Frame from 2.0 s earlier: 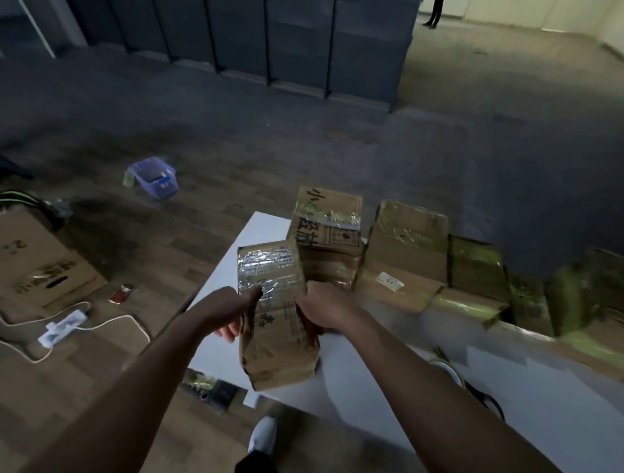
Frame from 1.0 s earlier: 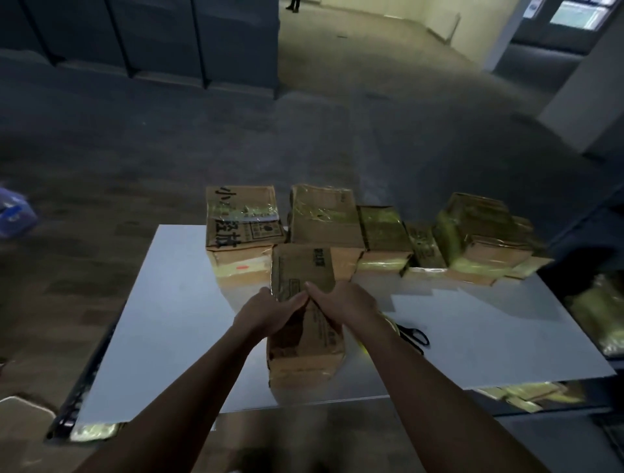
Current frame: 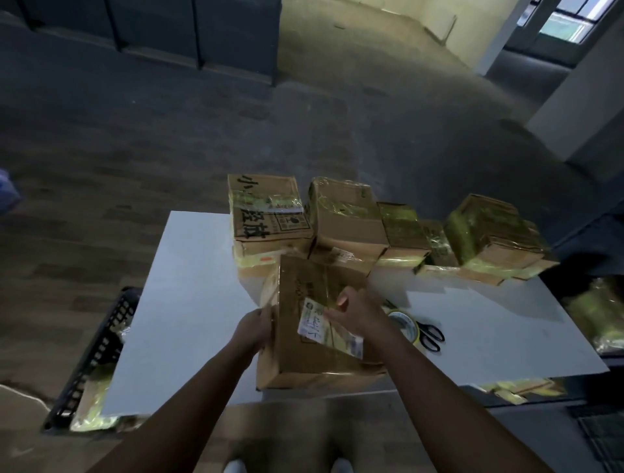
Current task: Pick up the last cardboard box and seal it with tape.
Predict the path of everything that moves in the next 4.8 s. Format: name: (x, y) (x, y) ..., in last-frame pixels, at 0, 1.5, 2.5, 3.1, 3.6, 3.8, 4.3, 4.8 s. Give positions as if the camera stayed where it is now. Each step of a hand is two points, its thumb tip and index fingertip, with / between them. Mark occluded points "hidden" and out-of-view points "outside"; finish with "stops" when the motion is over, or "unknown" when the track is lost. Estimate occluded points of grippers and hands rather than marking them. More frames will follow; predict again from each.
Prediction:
taped cardboard box with white shipping label: (317, 324) (343, 304) (336, 303) (327, 313) (325, 313) (317, 317) stops
left hand: (276, 301)/(277, 311) (336, 294)/(332, 295) (319, 273)/(334, 296) (293, 277)/(290, 301) (313, 298)/(300, 315) (309, 307)/(273, 309) (298, 309)/(265, 298) (378, 321)/(376, 309)
right hand: (323, 311)/(339, 305) (370, 266)/(373, 268) (355, 265)/(354, 266) (337, 300)/(356, 282) (346, 304)/(358, 285) (346, 310)/(355, 304) (345, 308)/(355, 307) (405, 322)/(402, 330)

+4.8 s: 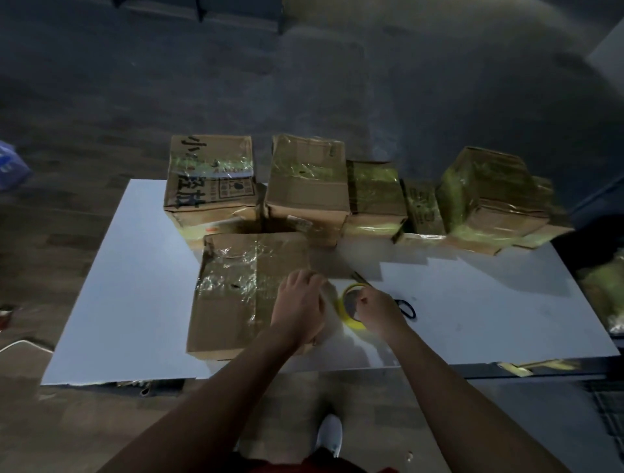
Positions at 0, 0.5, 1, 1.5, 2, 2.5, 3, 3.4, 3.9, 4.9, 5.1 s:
yellow packing tape roll: (355, 306) (382, 301) (342, 272) (151, 285) (79, 299) outside outside outside outside (54, 303) (80, 306)
left hand: (316, 299)/(321, 285) (310, 296)/(316, 290) (302, 239)/(311, 234) (262, 266)/(267, 251) (236, 262)/(238, 263) (217, 261)/(214, 269) (183, 276)/(180, 286) (190, 278)/(186, 299) (202, 279)/(210, 298) (225, 288)/(224, 276) (249, 308)/(235, 276)
right hand: (362, 298)/(359, 307) (372, 300)/(376, 292) (342, 258)/(335, 245) (302, 252)/(301, 255) (279, 258)/(276, 245) (243, 247)/(255, 264) (221, 257)/(254, 268) (209, 262)/(236, 276) (214, 254)/(225, 272) (250, 255)/(269, 270) (255, 254)/(273, 270)

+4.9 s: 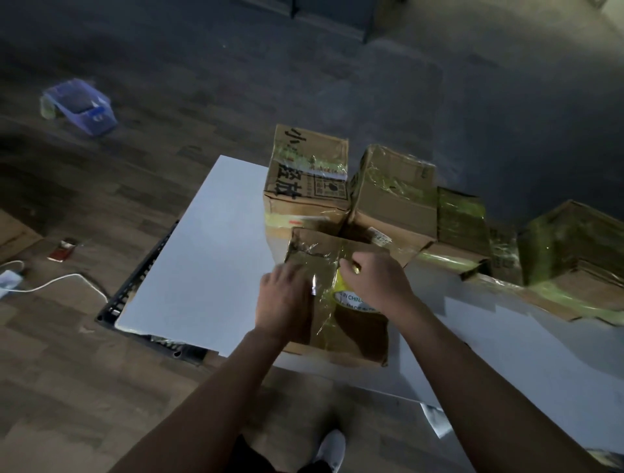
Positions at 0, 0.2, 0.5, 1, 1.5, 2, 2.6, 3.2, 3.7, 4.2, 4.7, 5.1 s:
taped cardboard box with white shipping label: (331, 300) (330, 300) (332, 298) (330, 299) (332, 298) (333, 294) (324, 290) (321, 290) (338, 295) (336, 292) (345, 276) (335, 278)
yellow packing tape roll: (353, 290) (356, 290) (374, 291) (382, 295) (396, 295) (400, 321) (396, 320) (392, 323) (415, 306) (411, 306) (397, 251) (360, 245)
left hand: (308, 284)/(306, 271) (327, 309)/(316, 273) (330, 311)/(315, 273) (356, 320)/(330, 275) (375, 323)/(353, 276) (400, 332)/(368, 285) (369, 332)/(368, 289) (359, 353)/(379, 316) (359, 379)/(374, 355) (367, 358)/(374, 356) (363, 324)/(366, 304) (325, 317)/(330, 298)
right hand: (342, 258)/(361, 279) (348, 259)/(363, 280) (367, 264)/(388, 285) (383, 267)/(401, 291) (393, 268)/(406, 294) (395, 293)/(401, 307) (391, 293)/(401, 309) (388, 296)/(399, 317) (408, 279)/(422, 298) (411, 282)/(424, 307) (404, 219)/(417, 247) (370, 210)/(364, 232)

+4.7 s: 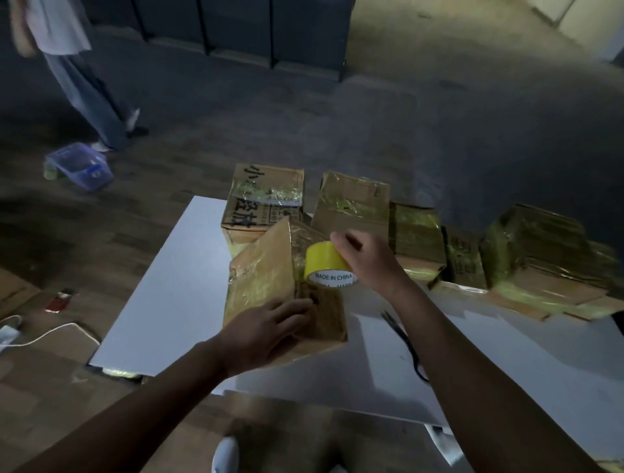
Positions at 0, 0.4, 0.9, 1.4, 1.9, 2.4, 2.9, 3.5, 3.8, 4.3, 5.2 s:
taped cardboard box with white shipping label: (285, 293) (271, 295) (257, 296) (246, 296) (250, 294) (254, 294) (253, 295) (307, 322) (298, 328) (301, 326) (306, 323)
yellow packing tape roll: (330, 265) (292, 262) (270, 262) (270, 265) (300, 267) (328, 282) (312, 296) (314, 292) (279, 303) (313, 308) (351, 312)
left hand: (303, 337)/(308, 318) (262, 333)/(267, 314) (250, 293)/(250, 250) (260, 290)/(247, 245) (283, 289)/(258, 249) (295, 302)/(269, 250) (298, 300)/(270, 251) (279, 311)/(272, 281) (257, 326)/(260, 286) (262, 331)/(259, 297) (325, 331)/(307, 292)
right hand: (332, 235)/(347, 260) (295, 230)/(297, 251) (267, 226)/(283, 252) (259, 226)/(282, 252) (293, 232)/(311, 259) (322, 253)/(340, 271) (309, 270)/(314, 284) (321, 265)/(330, 290) (275, 273)/(285, 288) (307, 280)/(329, 302) (343, 281)/(362, 302)

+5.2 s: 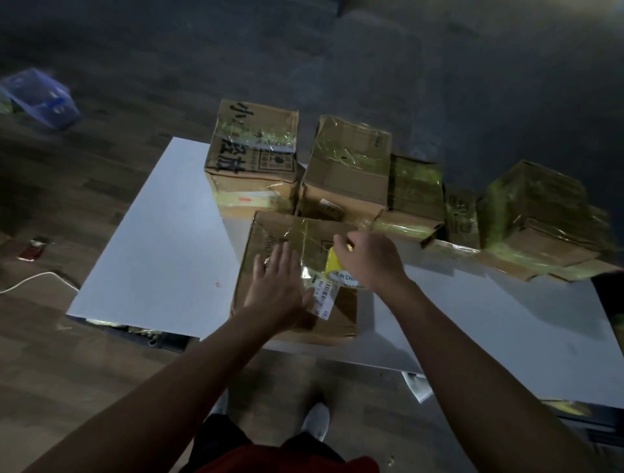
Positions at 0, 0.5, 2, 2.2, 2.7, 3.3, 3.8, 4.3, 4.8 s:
taped cardboard box with white shipping label: (297, 278) (296, 277) (294, 270) (297, 266) (267, 250) (241, 255) (240, 248) (249, 244) (249, 246)
yellow packing tape roll: (345, 267) (360, 267) (376, 271) (369, 240) (293, 207) (236, 199) (294, 209) (317, 225) (316, 236)
left hand: (316, 286)/(298, 246) (335, 293)/(315, 254) (345, 318)/(355, 294) (341, 306)/(346, 277) (275, 297)/(273, 264) (224, 235)/(223, 196) (252, 230)/(243, 187) (275, 239)/(270, 198) (297, 263)/(276, 201)
right hand: (338, 236)/(357, 257) (356, 237)/(370, 265) (374, 243)/(389, 270) (366, 211)/(378, 233) (291, 170)/(290, 181) (244, 164)/(237, 195) (289, 167)/(302, 197) (314, 192)/(327, 221) (319, 208)/(333, 229)

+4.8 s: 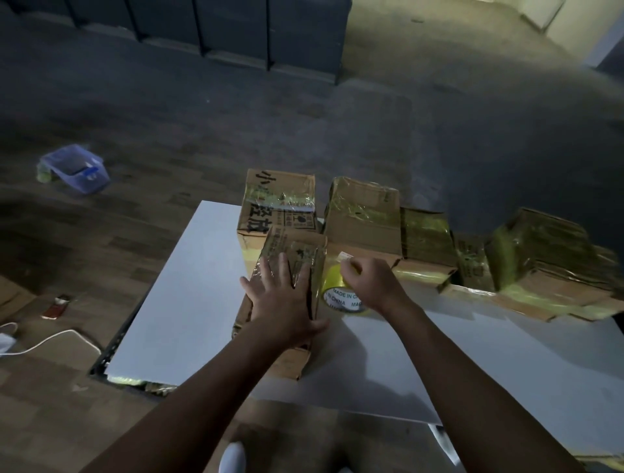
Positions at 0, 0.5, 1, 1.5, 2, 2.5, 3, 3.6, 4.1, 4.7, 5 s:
taped cardboard box with white shipping label: (283, 300) (285, 305) (315, 314) (309, 326) (313, 324) (311, 324) (310, 324) (312, 325) (301, 318) (304, 320) (315, 323)
yellow packing tape roll: (343, 289) (343, 308) (328, 287) (283, 299) (336, 309) (337, 310) (358, 315) (398, 333) (371, 348) (370, 387) (370, 387)
left hand: (328, 314)/(305, 258) (324, 310)/(309, 268) (292, 306)/(283, 276) (275, 329)/(272, 295) (282, 324)/(273, 290) (313, 337)/(299, 300) (348, 337)/(327, 301) (363, 339)/(324, 300) (354, 358)/(353, 311) (340, 374)/(351, 333) (342, 377)/(360, 338)
right hand: (344, 262)/(359, 282) (344, 283)/(354, 304) (330, 265)/(335, 281) (280, 275)/(288, 281) (325, 289)/(348, 303) (335, 293)/(345, 307) (344, 287)/(363, 306) (380, 312)/(405, 327) (364, 323)/(369, 337) (374, 329)/(380, 349) (383, 320)/(385, 349)

